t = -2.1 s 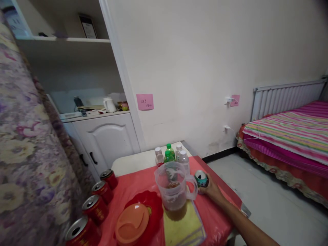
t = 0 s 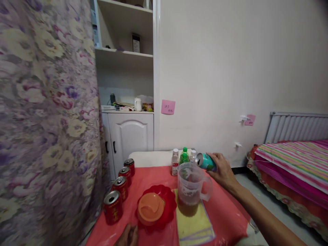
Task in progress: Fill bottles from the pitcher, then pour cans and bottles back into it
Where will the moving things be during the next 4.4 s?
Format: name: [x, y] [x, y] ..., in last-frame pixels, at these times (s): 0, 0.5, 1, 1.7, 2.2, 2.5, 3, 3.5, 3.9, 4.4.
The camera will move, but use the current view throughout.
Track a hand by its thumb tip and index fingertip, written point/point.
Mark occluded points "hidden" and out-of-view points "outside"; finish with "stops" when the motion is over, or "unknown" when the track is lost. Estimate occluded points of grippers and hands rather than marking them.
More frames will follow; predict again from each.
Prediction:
teal drink can: [206, 162] [204, 161] [204, 161] [203, 158] [203, 157] stops
right hand: [210, 170]/[206, 154] [209, 168]/[204, 154] [208, 166]/[203, 153] [208, 163]/[204, 150] [208, 162]/[203, 149] [208, 162]/[202, 149] [209, 161]/[202, 149] [209, 160]/[202, 148] stops

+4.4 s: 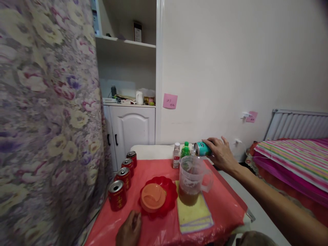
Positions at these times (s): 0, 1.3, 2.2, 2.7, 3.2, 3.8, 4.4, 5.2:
teal drink can: [203, 148] [201, 149] [196, 153] [193, 157] [196, 157] [206, 151] [172, 217] [123, 216]
left hand: [139, 215]/[140, 220] [138, 216]/[140, 220] [138, 216]/[140, 219] [138, 217]/[140, 214] [141, 226]/[143, 223] [149, 235]/[151, 233] [172, 240]/[160, 215] [119, 223]/[104, 217]
right hand: [211, 152]/[203, 141] [208, 150]/[200, 142] [206, 152]/[193, 146] [201, 153]/[189, 151] [204, 155]/[191, 152] [208, 158]/[206, 142] [171, 239]/[172, 204] outside/[167, 227]

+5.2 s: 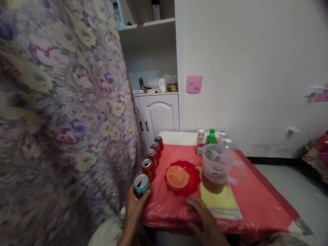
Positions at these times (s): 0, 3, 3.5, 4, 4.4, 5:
clear plastic bottle with white label: [225, 152] [228, 151] [257, 164] [247, 204] [228, 206] [227, 206]
white bottle cap: [228, 141] [233, 138] [272, 142] [251, 174] [227, 185] [226, 184]
right hand: [193, 224]/[187, 203] [228, 155]/[233, 149] [262, 165]/[266, 157] [275, 224]/[246, 185] [261, 237]/[227, 191] [255, 235]/[223, 192]

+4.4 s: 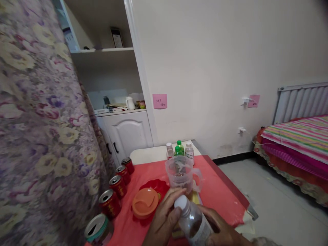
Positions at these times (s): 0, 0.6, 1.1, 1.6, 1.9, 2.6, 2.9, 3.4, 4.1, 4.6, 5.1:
clear plastic bottle with white label: [195, 224] [190, 225] [188, 225] [186, 228] [186, 229] [191, 227] [201, 221] [211, 165] [203, 158] stops
white bottle cap: [181, 203] [176, 204] [173, 205] [171, 210] [170, 212] [139, 210] [124, 225] [127, 228] [128, 231] stops
left hand: [179, 207]/[185, 193] [179, 207]/[182, 196] [174, 212]/[176, 196] [174, 215]/[177, 199] [176, 217]/[177, 201] [139, 210]/[139, 202] [125, 224]/[127, 220] [128, 227]/[128, 223] [126, 231]/[129, 226] stops
right hand: outside/[189, 208] outside/[182, 211] outside/[183, 207] outside/[182, 211] outside/[181, 211] outside/[186, 208] [212, 238]/[195, 199] [212, 176]/[211, 157] [210, 167]/[205, 152] [209, 166]/[202, 151] [208, 164]/[201, 151]

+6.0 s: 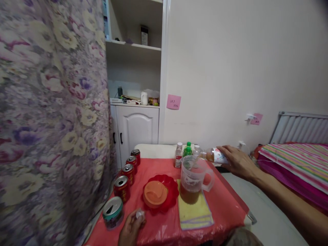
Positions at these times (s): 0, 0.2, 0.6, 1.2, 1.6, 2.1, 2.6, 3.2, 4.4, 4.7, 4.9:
right hand: [224, 161]/[217, 149] [225, 160]/[217, 148] [226, 159]/[219, 146] [227, 157]/[220, 145] [226, 157]/[220, 145] [226, 157]/[219, 145] [227, 158]/[218, 145] [227, 158]/[218, 146] [226, 156]/[216, 145] [227, 154]/[216, 145] [227, 153]/[217, 144]

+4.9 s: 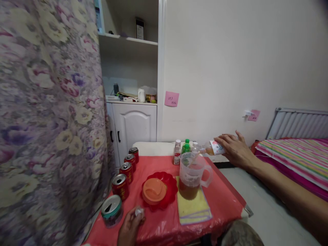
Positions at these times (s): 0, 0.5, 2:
clear plastic bottle with white label: [213, 148] [212, 146] [200, 147]
right hand: [225, 150]/[215, 141] [225, 144]/[213, 138] [204, 144]/[194, 144]

